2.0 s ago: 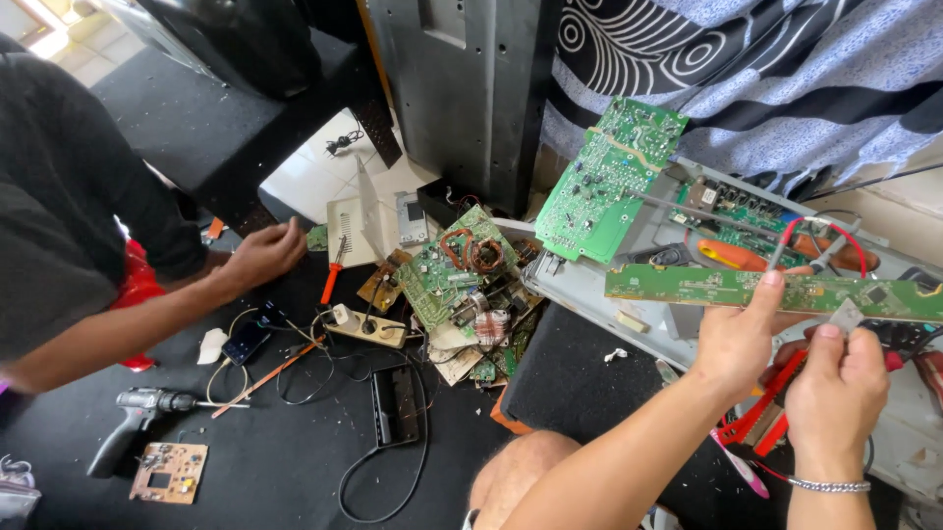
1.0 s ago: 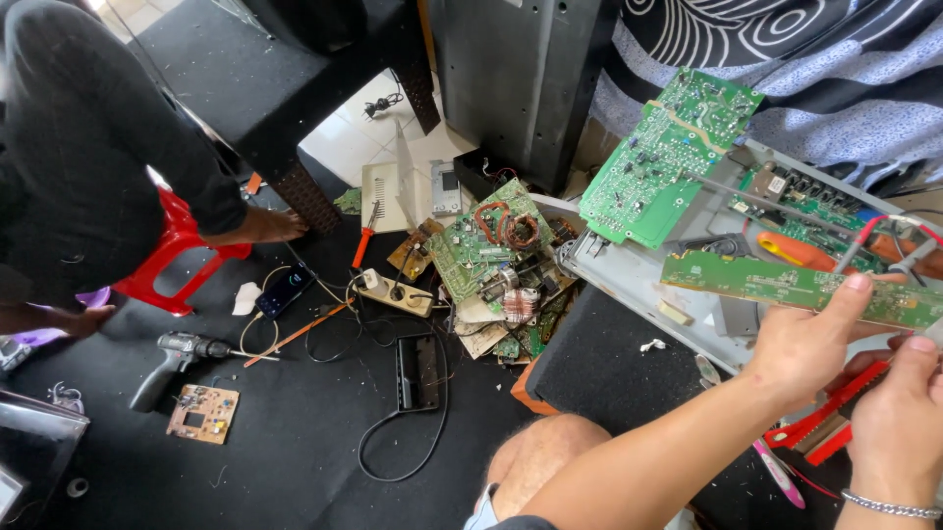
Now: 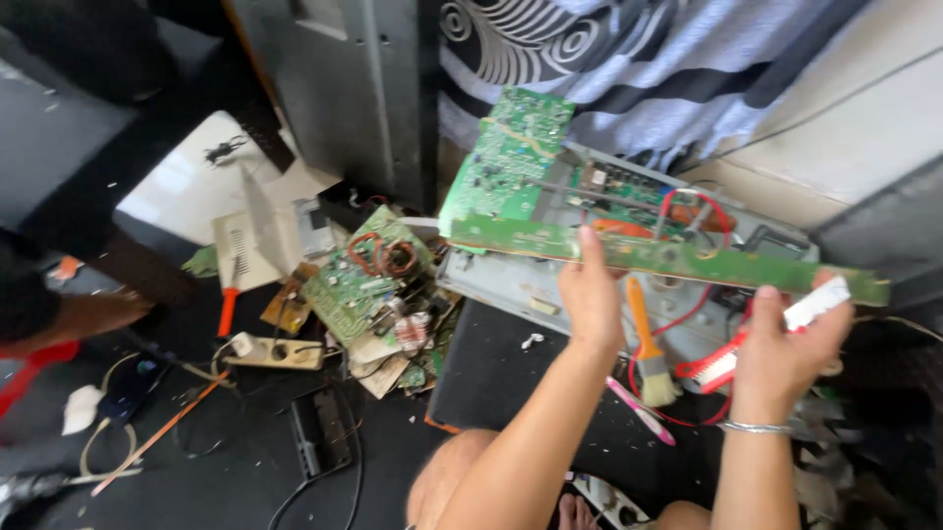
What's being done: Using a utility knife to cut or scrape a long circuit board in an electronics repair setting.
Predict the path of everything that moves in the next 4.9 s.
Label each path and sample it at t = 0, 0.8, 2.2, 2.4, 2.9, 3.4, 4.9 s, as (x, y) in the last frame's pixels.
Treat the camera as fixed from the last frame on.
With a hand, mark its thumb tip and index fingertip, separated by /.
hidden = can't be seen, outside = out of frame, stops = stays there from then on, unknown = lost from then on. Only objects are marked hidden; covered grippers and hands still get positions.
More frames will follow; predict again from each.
long narrow green circuit board: (666, 259) (590, 183) (600, 195) (599, 194) (603, 199) (601, 201) (641, 221)
red utility knife: (759, 339) (728, 336) (730, 337) (728, 336) (723, 338) (715, 343) (716, 345)
left hand: (584, 231)/(622, 252) (678, 272)/(698, 268) (630, 246)/(664, 262) (627, 245)/(663, 259) (629, 249)/(664, 263) (624, 248)/(665, 262) (649, 266)/(667, 266)
right hand: (773, 293)/(822, 276) (727, 287)/(719, 288) (738, 286)/(733, 291) (736, 285)/(730, 291) (730, 290)/(726, 293) (711, 292)/(712, 290) (732, 288)/(710, 292)

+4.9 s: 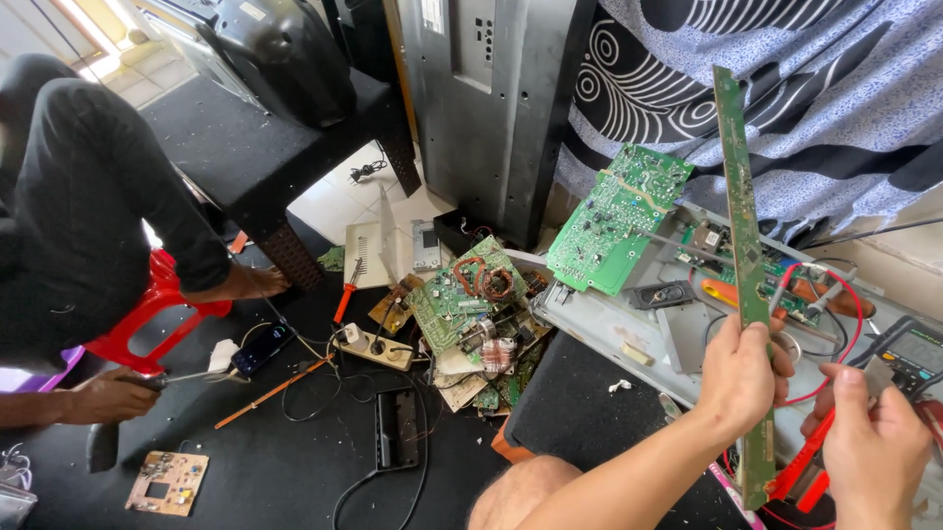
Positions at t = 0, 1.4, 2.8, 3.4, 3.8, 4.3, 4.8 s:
long narrow green circuit board: (751, 283) (773, 282) (880, 331) (868, 326) (865, 332) (843, 333) (851, 331)
red utility knife: (825, 431) (850, 412) (878, 409) (884, 415) (869, 410) (875, 411) (879, 391)
left hand: (754, 329)/(776, 334) (766, 327)/(784, 354) (834, 370)/(808, 390) (825, 366)/(801, 384) (825, 366)/(804, 387) (819, 367)/(800, 379) (820, 365)/(814, 391)
right hand: (853, 372)/(825, 373) (881, 393)/(898, 390) (887, 381)/(904, 383) (897, 383)/(892, 381) (884, 375)/(872, 382) (885, 378)/(876, 383) (870, 372)/(863, 375)

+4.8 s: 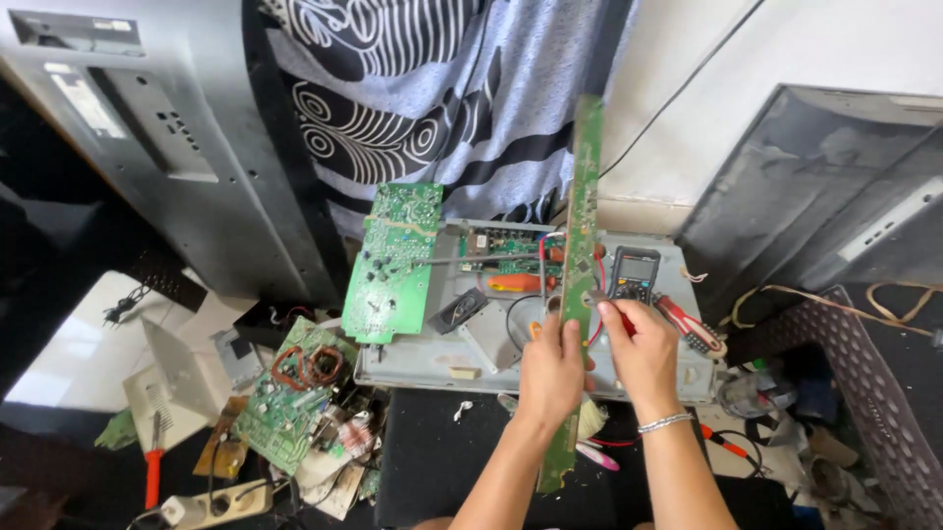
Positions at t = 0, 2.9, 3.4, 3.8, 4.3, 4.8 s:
long narrow green circuit board: (578, 289) hidden hidden hidden (563, 306) (576, 323)
red utility knife: (619, 321) hidden hidden (625, 347) (618, 330) (635, 327)
right hand: (607, 310)/(607, 313) outside outside (601, 315)/(598, 311) (602, 321)/(601, 321) (608, 310)/(611, 308)

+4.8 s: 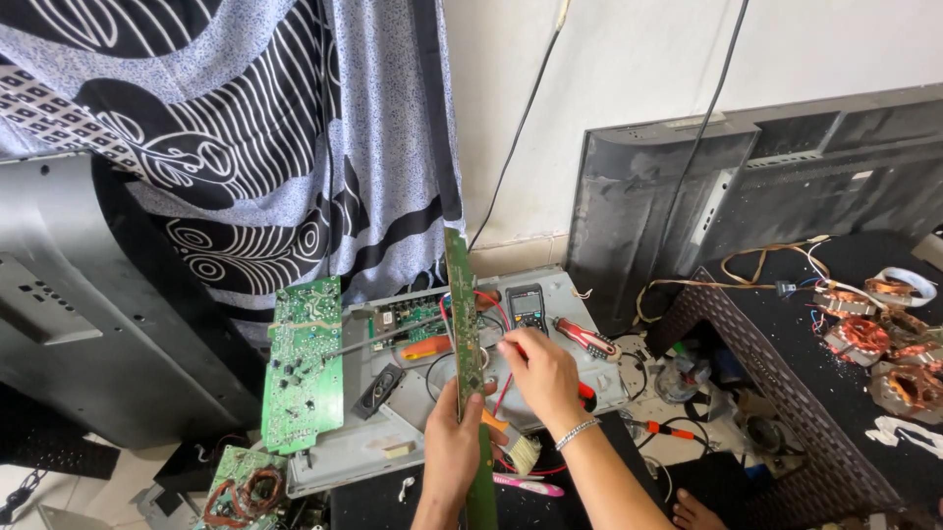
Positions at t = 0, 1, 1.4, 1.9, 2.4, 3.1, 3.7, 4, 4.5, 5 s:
left hand: (477, 393)/(484, 380) (487, 391)/(490, 378) (492, 397)/(494, 385) (487, 397)/(499, 391) stops
right hand: (500, 349)/(504, 346) (517, 343)/(525, 340) (505, 354)/(512, 347) (511, 347)/(520, 349) (504, 355)/(511, 356) (514, 344)/(526, 346) (515, 342)/(527, 343) (517, 344)/(526, 348) (520, 347)/(526, 348) (512, 353)/(520, 353)

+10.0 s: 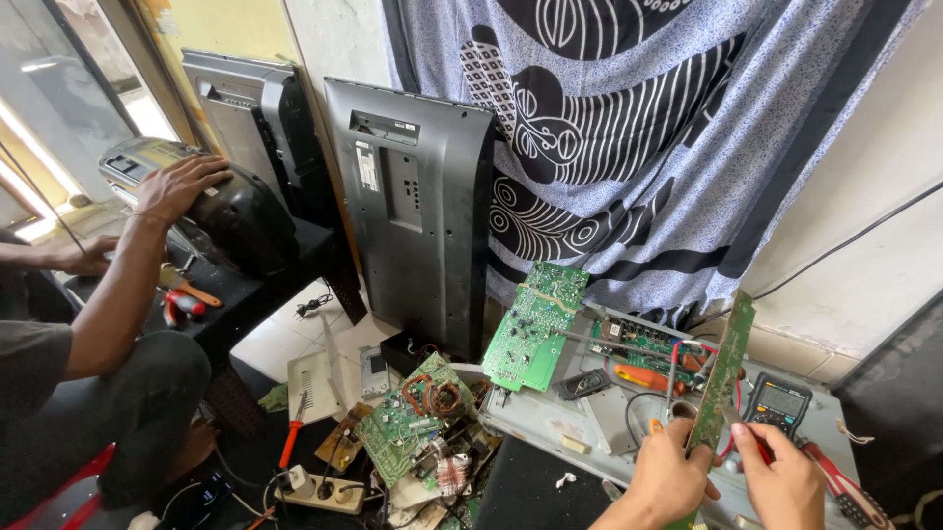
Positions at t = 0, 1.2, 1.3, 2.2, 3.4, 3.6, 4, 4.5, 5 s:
red utility knife: (760, 449) (754, 449) (754, 448) (756, 448) (764, 445) (758, 446) (778, 457) stops
right hand: (736, 428)/(741, 437) (730, 431)/(733, 437) (730, 431)/(733, 438) (731, 434)/(738, 436) (740, 429)/(749, 435) (734, 431)/(741, 427) (756, 436)/(758, 432) (752, 431)/(754, 431) (750, 430)/(752, 431)

